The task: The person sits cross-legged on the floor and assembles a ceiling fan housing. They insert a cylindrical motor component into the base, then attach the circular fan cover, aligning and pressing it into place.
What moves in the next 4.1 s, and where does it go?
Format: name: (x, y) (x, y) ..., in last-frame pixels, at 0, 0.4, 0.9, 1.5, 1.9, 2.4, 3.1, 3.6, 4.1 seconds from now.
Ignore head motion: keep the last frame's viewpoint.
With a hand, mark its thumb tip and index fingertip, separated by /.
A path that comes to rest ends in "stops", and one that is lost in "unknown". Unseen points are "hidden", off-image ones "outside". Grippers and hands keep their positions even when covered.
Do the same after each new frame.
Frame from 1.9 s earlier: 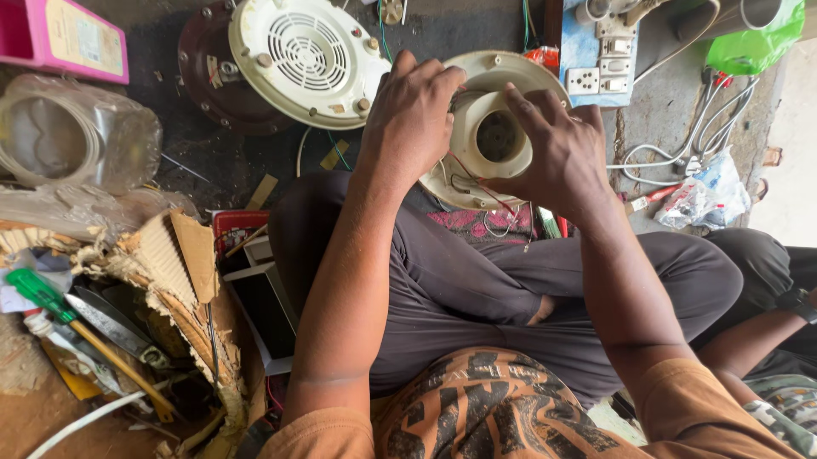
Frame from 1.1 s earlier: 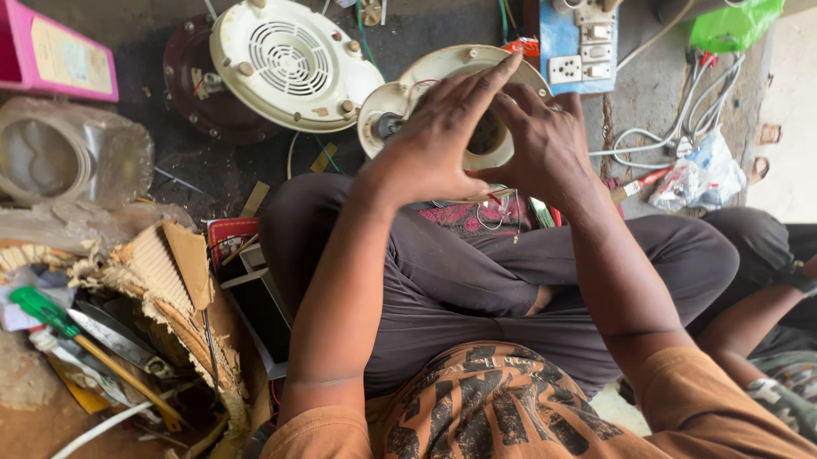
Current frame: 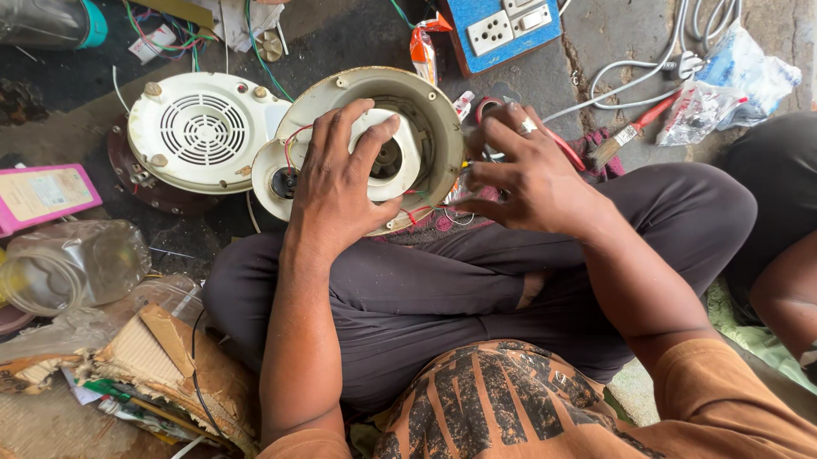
white cylindrical motor component: (382, 156) (384, 158) (374, 164) (385, 174) (381, 172) (373, 168) (382, 145) stops
cream plastic housing base: (365, 152) (365, 152) (363, 154) (384, 157) (385, 154) (371, 156) (367, 149) (363, 142) (363, 142)
left hand: (395, 198)/(395, 117) (394, 205)/(393, 113) (401, 209)/(376, 131) (415, 203)/(381, 147) (413, 201)/(377, 144) (410, 197)/(370, 134) (403, 185)/(385, 94) (398, 193)/(402, 96) (402, 191)/(403, 96)
right hand: (462, 214)/(470, 186) (463, 222)/(488, 203) (432, 125)/(403, 76) (429, 146)/(393, 86) (424, 137)/(395, 82) (414, 117)/(409, 101) (454, 128)/(454, 109) (443, 177)/(445, 159) (453, 186)/(452, 154)

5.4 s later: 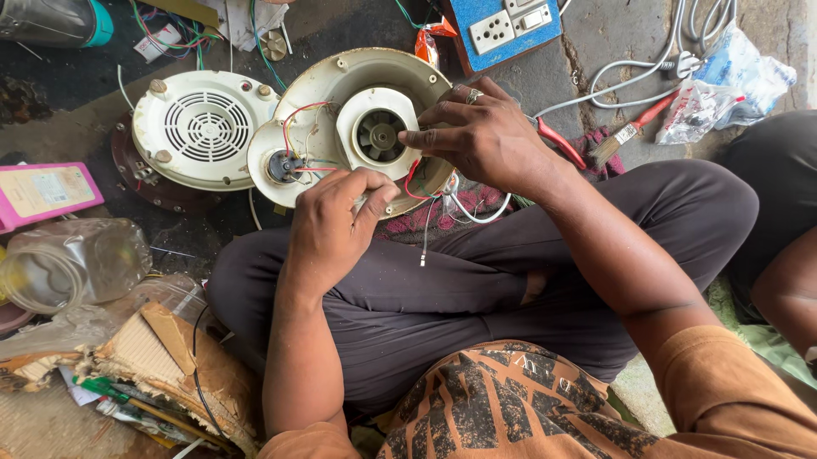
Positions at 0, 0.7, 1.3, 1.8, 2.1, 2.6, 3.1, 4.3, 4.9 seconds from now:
white cylindrical motor component: (379, 133) (380, 136) (383, 134) (384, 136) (385, 138) (383, 129) (381, 120) (396, 119) (386, 116)
cream plastic housing base: (360, 134) (360, 134) (360, 134) (360, 134) (368, 136) (373, 139) (354, 187) stops
left hand: (396, 191)/(386, 186) (359, 201)/(345, 174) (401, 175)/(368, 99) (403, 185)/(383, 92) (403, 183)/(399, 89) (400, 179)/(401, 81) (319, 94)/(296, 48) (379, 131)/(317, 42) (373, 131)/(290, 56)
right hand: (432, 157)/(402, 142) (429, 171)/(402, 143) (446, 158)/(404, 141) (446, 117)/(439, 106) (439, 120)/(429, 100) (431, 118)/(422, 97) (445, 129)/(404, 106) (458, 133)/(412, 109) (479, 151)/(475, 135)

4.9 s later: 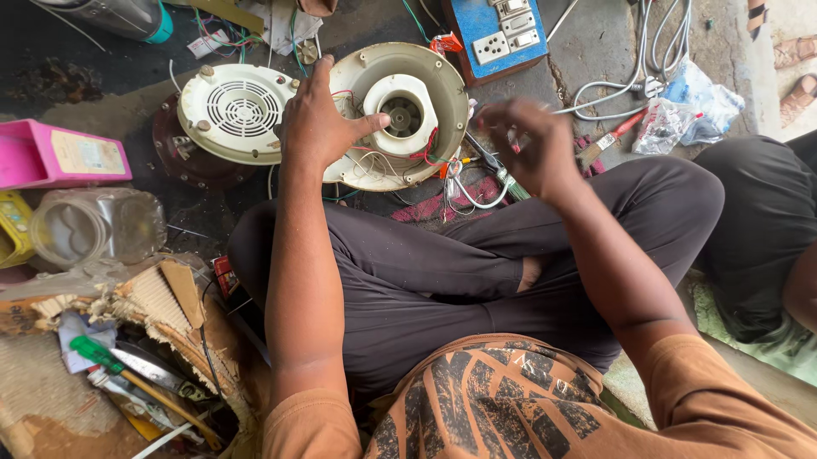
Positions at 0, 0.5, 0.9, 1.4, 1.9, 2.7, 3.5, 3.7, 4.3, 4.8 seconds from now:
white vented circular cover: (244, 111) (244, 111) (244, 111) (248, 105) (218, 85) (429, 155) (434, 134) (435, 130) (420, 147) (411, 133)
left hand: (388, 124)/(323, 57) (378, 87)/(345, 52) (295, 59)/(280, 56) (222, 91)/(172, 94) (168, 66)/(132, 48) (386, 112)/(391, 74) (383, 102)/(393, 76) (384, 100)/(393, 68) (366, 109)/(373, 73) (345, 92)/(353, 63)
right hand: (481, 135)/(478, 119) (451, 196)/(443, 184) (459, 150)/(457, 140) (457, 142)/(458, 130) (455, 146)/(457, 127) (518, 160)/(503, 136) (528, 126)/(523, 105) (533, 102)/(525, 85) (518, 110)/(506, 115) (496, 122)/(492, 104)

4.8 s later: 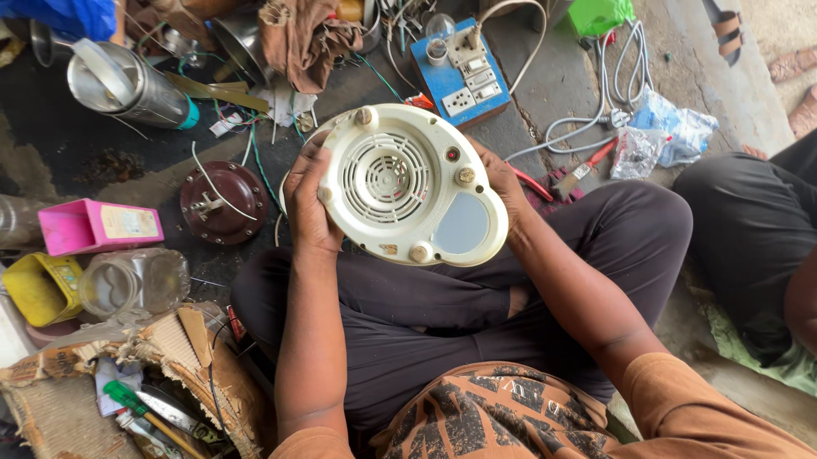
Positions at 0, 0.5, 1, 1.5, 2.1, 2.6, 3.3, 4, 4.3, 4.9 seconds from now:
white vented circular cover: (392, 181) (393, 182) (395, 187) (391, 184) (392, 189) (391, 188) (384, 180) (391, 182) (366, 175) (292, 163)
left hand: (320, 153)/(329, 130) (371, 166)/(332, 130) (357, 164)/(335, 133) (350, 164)/(327, 132) (351, 165)/(329, 133) (353, 164)/(331, 132) (353, 165)/(321, 137) (364, 169)/(334, 142) (326, 165)/(292, 137) (245, 165)/(215, 141)
right hand: (459, 165)/(455, 149) (466, 177)/(462, 155) (466, 172)/(448, 160) (482, 172)/(462, 166) (466, 179)/(461, 175) (466, 175)/(448, 164) (460, 192)/(445, 175) (469, 187)/(462, 180) (503, 176)/(500, 165) (462, 182)/(449, 157)

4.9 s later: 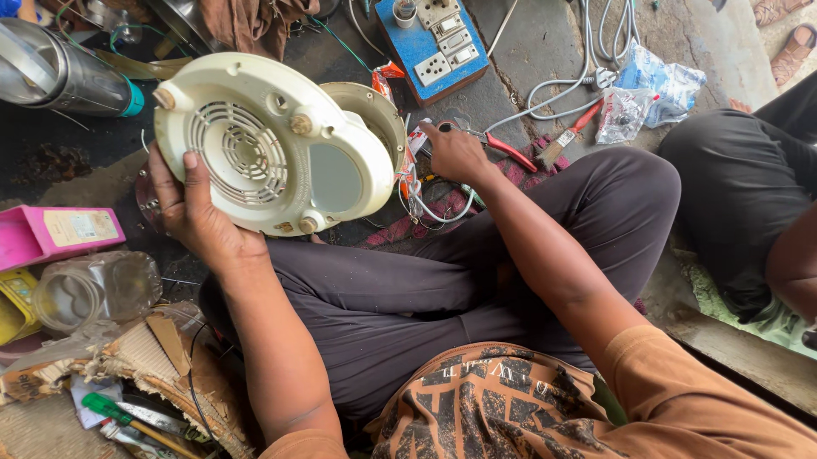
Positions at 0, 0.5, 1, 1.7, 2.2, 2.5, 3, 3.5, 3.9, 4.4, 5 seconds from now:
white vented circular cover: (249, 150) (238, 151) (240, 151) (259, 147) (264, 147) (267, 146) (272, 142) (288, 142) (308, 144) (326, 152) (369, 169)
left hand: (193, 158)/(157, 131) (184, 158)/(150, 135) (184, 158)/(149, 136) (207, 156)/(169, 133) (209, 151)/(178, 126) (214, 149)/(183, 122) (219, 148)/(189, 119) (231, 146)/(195, 122) (252, 144)/(212, 122) (276, 144)/(237, 120) (330, 153)/(295, 122)
right hand: (441, 154)/(426, 128) (450, 150)/(446, 145) (477, 112)/(474, 91) (405, 116)/(398, 95) (401, 124)/(401, 91) (396, 133)/(413, 121) (487, 72)/(490, 66) (506, 98)/(528, 72) (509, 99)/(516, 90) (517, 72)/(522, 62) (443, 167)/(440, 158)

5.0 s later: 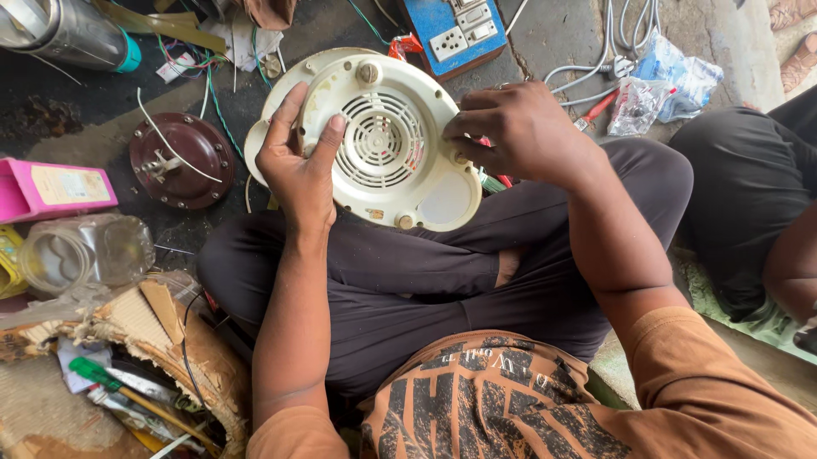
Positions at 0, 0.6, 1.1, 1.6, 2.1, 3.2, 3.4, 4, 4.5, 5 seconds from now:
white vented circular cover: (380, 143) (372, 147) (373, 142) (374, 142) (373, 142) (377, 148) (370, 137) (389, 140) (395, 198) (380, 202)
left hand: (341, 123)/(305, 88) (328, 124)/(301, 89) (329, 125)/(293, 90) (329, 125)/(293, 92) (325, 122)/(293, 88) (331, 125)/(302, 90) (324, 121)/(287, 88) (277, 147)/(326, 113) (391, 166)/(422, 152) (380, 174)/(408, 158)
right hand: (457, 145)/(456, 135) (484, 133)/(479, 107) (490, 128)/(445, 128) (479, 139)/(442, 131) (461, 114)/(453, 106) (465, 128)/(453, 124) (485, 99)/(445, 108) (487, 153)/(461, 103) (475, 176)/(453, 142) (453, 172)/(421, 135)

